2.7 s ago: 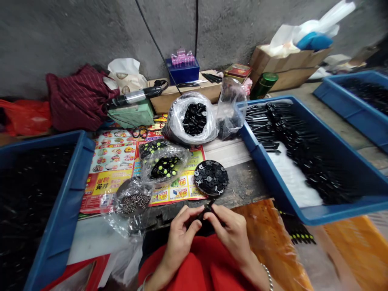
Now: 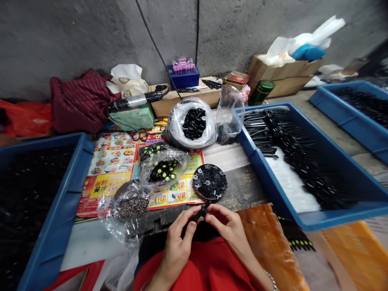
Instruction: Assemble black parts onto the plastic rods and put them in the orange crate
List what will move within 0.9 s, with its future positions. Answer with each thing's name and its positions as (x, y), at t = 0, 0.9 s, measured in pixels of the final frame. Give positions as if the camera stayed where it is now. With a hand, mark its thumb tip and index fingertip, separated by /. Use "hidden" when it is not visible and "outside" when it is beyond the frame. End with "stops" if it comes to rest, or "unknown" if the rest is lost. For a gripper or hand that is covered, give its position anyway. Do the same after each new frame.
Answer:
black plastic rod with yellow-green dot: (201, 213) (205, 220)

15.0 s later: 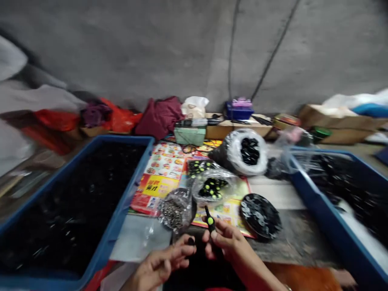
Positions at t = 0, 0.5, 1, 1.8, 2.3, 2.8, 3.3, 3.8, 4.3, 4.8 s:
black plastic rod with yellow-green dot: (211, 226) (278, 237) (289, 238) (270, 235) (266, 236) (269, 235) (272, 241) (269, 239) (270, 242) (272, 239)
small black plastic part: hidden (227, 203) (225, 208) (225, 208) (225, 208) (235, 220) (248, 235) (253, 237) (256, 239) (258, 242)
right hand: (211, 234)/(205, 226) (277, 227)/(264, 217) (291, 228)/(278, 216) (275, 229)/(268, 221) (272, 241)/(262, 229) (272, 230)/(262, 224) (273, 228)/(261, 226) (271, 231)/(259, 224) (267, 239)/(259, 233) (278, 235)/(267, 226)

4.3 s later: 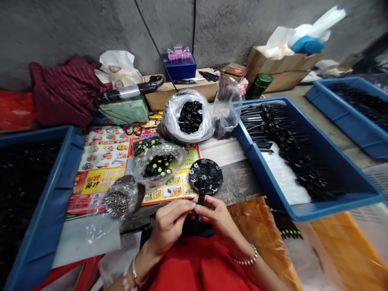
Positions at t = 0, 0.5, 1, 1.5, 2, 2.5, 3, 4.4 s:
black plastic rod with yellow-green dot: (199, 209) (203, 204) (205, 203) (204, 205) (204, 204) (205, 203) (205, 204) (212, 209)
left hand: (188, 210)/(197, 210) (192, 210)/(195, 204) (198, 220)/(198, 213) (196, 217)/(198, 211) (194, 219)/(197, 216) (194, 217)/(198, 211) (194, 218)/(198, 212) (192, 221)/(199, 215)
right hand: (195, 208)/(194, 202) (204, 201)/(202, 193) (205, 201)/(204, 193) (202, 204)/(202, 197) (203, 202)/(202, 195) (203, 201)/(204, 193) (202, 203)/(202, 197) (211, 213)/(210, 208)

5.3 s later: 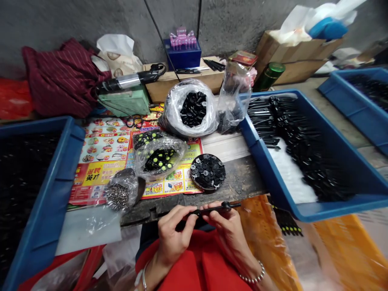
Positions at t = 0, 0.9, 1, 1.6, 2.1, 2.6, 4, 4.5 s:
black plastic rod with yellow-green dot: (212, 209) (196, 212) (198, 213) (201, 220) (201, 221) (204, 213) (204, 215) (204, 220)
left hand: (194, 215)/(198, 212) (190, 208)/(189, 198) (192, 209)/(190, 200) (196, 211)/(193, 206) (198, 210)/(195, 209) (197, 209)/(194, 208) (195, 214)/(194, 208) (194, 220)/(194, 215)
right hand: (209, 212)/(210, 208) (200, 220)/(193, 216) (199, 219)/(193, 217) (200, 220)/(196, 217) (199, 220)/(196, 217) (201, 216)/(198, 216) (198, 224)/(196, 219) (197, 231)/(193, 223)

